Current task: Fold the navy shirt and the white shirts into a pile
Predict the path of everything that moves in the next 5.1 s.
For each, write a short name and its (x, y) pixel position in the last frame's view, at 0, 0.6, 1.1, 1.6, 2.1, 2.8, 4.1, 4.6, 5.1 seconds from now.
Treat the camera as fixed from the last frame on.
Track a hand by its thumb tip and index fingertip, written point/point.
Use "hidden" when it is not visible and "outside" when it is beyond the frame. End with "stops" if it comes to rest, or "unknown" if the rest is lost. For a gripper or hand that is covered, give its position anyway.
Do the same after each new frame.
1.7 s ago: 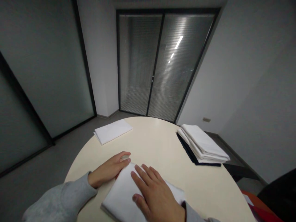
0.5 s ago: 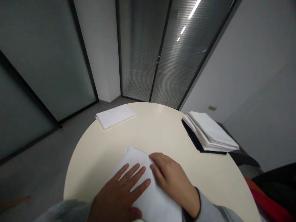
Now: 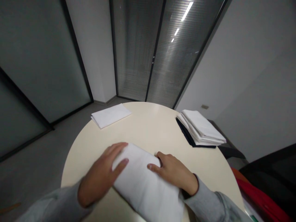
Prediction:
white shirt: (145, 183) (146, 168) (146, 162) (147, 147) (146, 148) (145, 149) (211, 120) (210, 115) (209, 120)
left hand: (128, 161)/(130, 147) (144, 138)/(141, 130) (141, 134)/(139, 124) (136, 128)/(131, 122) (136, 130)/(131, 123) (136, 130)/(131, 125) (136, 134)/(140, 138) (138, 137)/(140, 141) (133, 133)/(135, 131)
right hand: (149, 165)/(155, 163) (154, 153)/(159, 154) (161, 159)/(160, 159) (166, 141)/(162, 138) (164, 142)/(160, 139) (163, 146)/(159, 141) (220, 122)/(215, 123) (218, 116)/(215, 117) (220, 140)/(227, 140)

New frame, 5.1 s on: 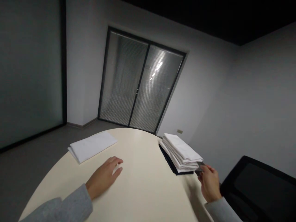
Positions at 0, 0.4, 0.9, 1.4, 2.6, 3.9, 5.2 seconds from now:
white shirt: (92, 146) (94, 144) (124, 165) (125, 173) (128, 193) (127, 182) (133, 178)
left hand: (120, 167)/(121, 164) (94, 153)/(94, 146) (115, 163)/(115, 163) (112, 161)/(111, 154) unknown
right hand: (193, 166)/(198, 165) (143, 175)/(140, 169) (147, 165)/(146, 159) (144, 171)/(145, 161) (149, 182)/(146, 177) (147, 171)/(150, 157) (159, 207)/(160, 211)

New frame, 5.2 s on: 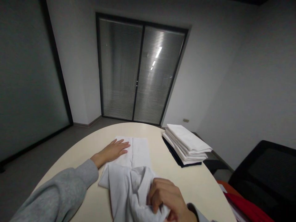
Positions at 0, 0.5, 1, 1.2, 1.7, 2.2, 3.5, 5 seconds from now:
white shirt: (132, 176) (129, 180) (127, 179) (125, 179) (126, 180) (128, 182) (130, 180) (126, 182)
left hand: (127, 152)/(131, 147) (127, 146)/(129, 143) (127, 145)/(126, 145) (129, 147)/(130, 147) (130, 153)/(130, 152) (121, 145)/(127, 145) unknown

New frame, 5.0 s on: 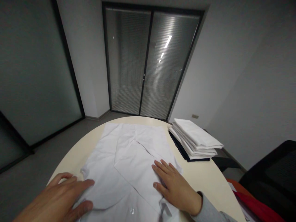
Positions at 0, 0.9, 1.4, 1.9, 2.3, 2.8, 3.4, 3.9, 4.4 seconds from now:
white shirt: (132, 170) (131, 176) (130, 178) (129, 180) (127, 179) (121, 176) (121, 174) (125, 173) (130, 170)

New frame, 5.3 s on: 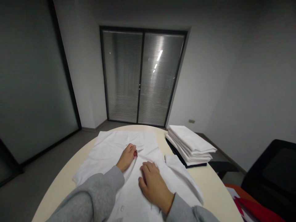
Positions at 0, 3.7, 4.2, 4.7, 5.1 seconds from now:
white shirt: (129, 176) (123, 179) stops
right hand: (142, 179)/(140, 172) (144, 177)/(143, 169) (144, 176)/(144, 166) (146, 174)/(144, 161) (145, 174)/(144, 161)

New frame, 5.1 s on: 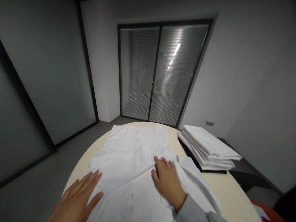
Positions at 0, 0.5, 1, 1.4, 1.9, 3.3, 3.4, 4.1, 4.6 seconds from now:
white shirt: (134, 170) (137, 166) (138, 167) (137, 167) (136, 166) (137, 166) (137, 166) (137, 166) (137, 164)
left hand: (100, 193)/(102, 175) (124, 213)/(130, 194) unknown
right hand: (156, 171)/(155, 158) (158, 168)/(159, 155) stops

